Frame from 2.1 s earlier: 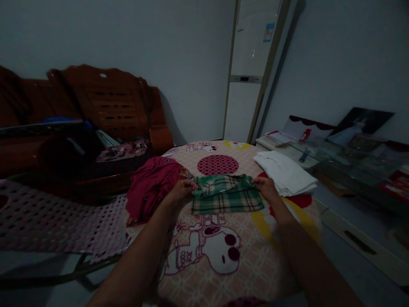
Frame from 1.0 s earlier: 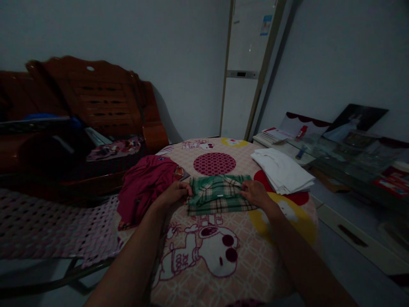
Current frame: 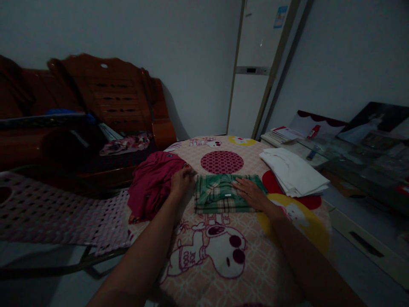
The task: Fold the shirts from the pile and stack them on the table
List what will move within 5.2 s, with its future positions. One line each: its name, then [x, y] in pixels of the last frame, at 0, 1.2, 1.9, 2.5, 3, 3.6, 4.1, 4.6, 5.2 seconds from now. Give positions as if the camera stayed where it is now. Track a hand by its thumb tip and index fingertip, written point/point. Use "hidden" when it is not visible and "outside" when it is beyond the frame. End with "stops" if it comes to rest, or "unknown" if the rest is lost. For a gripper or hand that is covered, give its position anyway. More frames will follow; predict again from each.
green plaid shirt: [228, 193] [229, 193] [230, 194] [229, 194] [229, 193] [234, 183] [286, 155] [295, 165] [293, 168]
left hand: [193, 178]/[196, 172] [199, 177]/[199, 177] [204, 176]/[200, 173] [202, 179]/[196, 181] [203, 179]/[195, 183] [210, 164]/[207, 164] [265, 129]/[266, 123] [269, 157]/[272, 146] [192, 173]/[194, 170]
right hand: [238, 192]/[232, 184] [239, 193]/[232, 185] [258, 177]/[254, 175] [255, 183]/[255, 179] [254, 180]/[256, 171] [267, 175]/[265, 169] [317, 172]/[318, 163] [320, 176]/[322, 172] [236, 182]/[233, 175]

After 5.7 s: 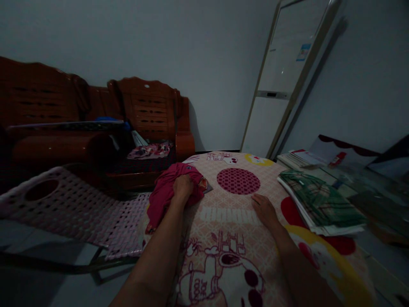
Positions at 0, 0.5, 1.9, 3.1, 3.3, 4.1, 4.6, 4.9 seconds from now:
magenta shirt: [172, 189] [204, 196] [243, 201] stops
left hand: [190, 182]/[189, 183] [249, 196]/[248, 198] [222, 191]/[225, 185] [226, 183]/[219, 189] [227, 187]/[220, 191] [228, 186]/[218, 189] [223, 187]/[217, 188] [222, 188]/[217, 188]
right hand: [253, 202]/[249, 197] [242, 209]/[241, 201] [282, 192]/[276, 191] stops

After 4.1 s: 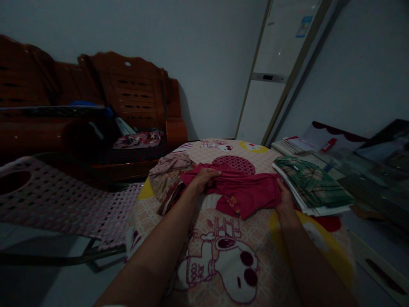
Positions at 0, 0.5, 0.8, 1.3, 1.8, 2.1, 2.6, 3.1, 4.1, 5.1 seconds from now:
left hand: [223, 173]/[213, 176] [218, 174]/[211, 175] [217, 175]/[212, 176] [221, 175]/[213, 177] [221, 174]/[213, 176] [223, 171]/[213, 176] [223, 173]/[212, 176] [223, 176]/[218, 180] [220, 168]/[211, 177] [217, 168]/[216, 162]

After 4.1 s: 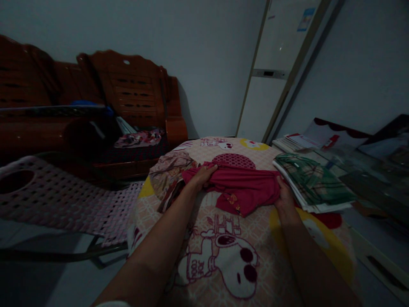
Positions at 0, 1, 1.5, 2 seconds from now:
magenta shirt: [238, 185] [238, 186] [224, 195] [225, 199]
left hand: [220, 166]/[211, 175] [217, 166]/[215, 160] unknown
right hand: [275, 176]/[271, 175] [276, 175]/[272, 174] [219, 231]/[228, 232] [244, 182]/[242, 179]

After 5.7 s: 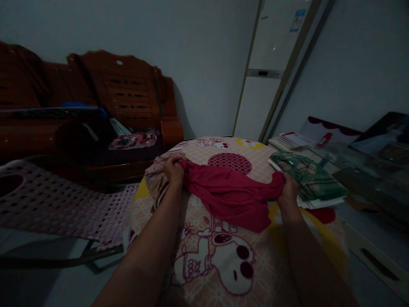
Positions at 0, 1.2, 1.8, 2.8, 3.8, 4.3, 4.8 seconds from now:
magenta shirt: [231, 194] [233, 194] [232, 196] [233, 202] [233, 202] [234, 203] [227, 196]
beige and red floral garment: [158, 175] [158, 175] [158, 175] [172, 175] [156, 176] [162, 179] [162, 179]
right hand: [282, 173]/[278, 172] [275, 177]/[274, 174] [278, 182]/[276, 179] [267, 184]/[266, 182] [267, 184]/[265, 181] [267, 184]/[266, 181] [262, 178]/[264, 178]

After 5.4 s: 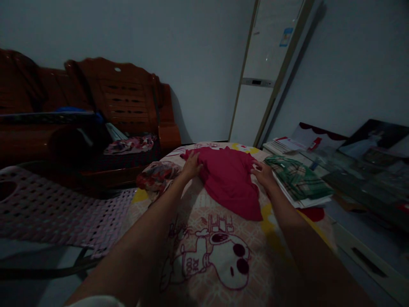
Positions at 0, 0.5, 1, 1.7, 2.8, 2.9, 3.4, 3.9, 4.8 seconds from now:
magenta shirt: [228, 177] [226, 175] [228, 173] [229, 175] [234, 188] [233, 188] [230, 188] [229, 186] [231, 190]
left hand: [202, 165]/[202, 155] [223, 197]/[229, 191] [224, 193]/[222, 191] unknown
right hand: [250, 170]/[251, 162] [255, 188]/[255, 189] [266, 183]/[265, 185] [279, 182]/[279, 183] [237, 199]/[236, 201] [237, 200]/[236, 203] [238, 201]/[236, 203] [242, 197]/[240, 200] [262, 221]/[259, 220]

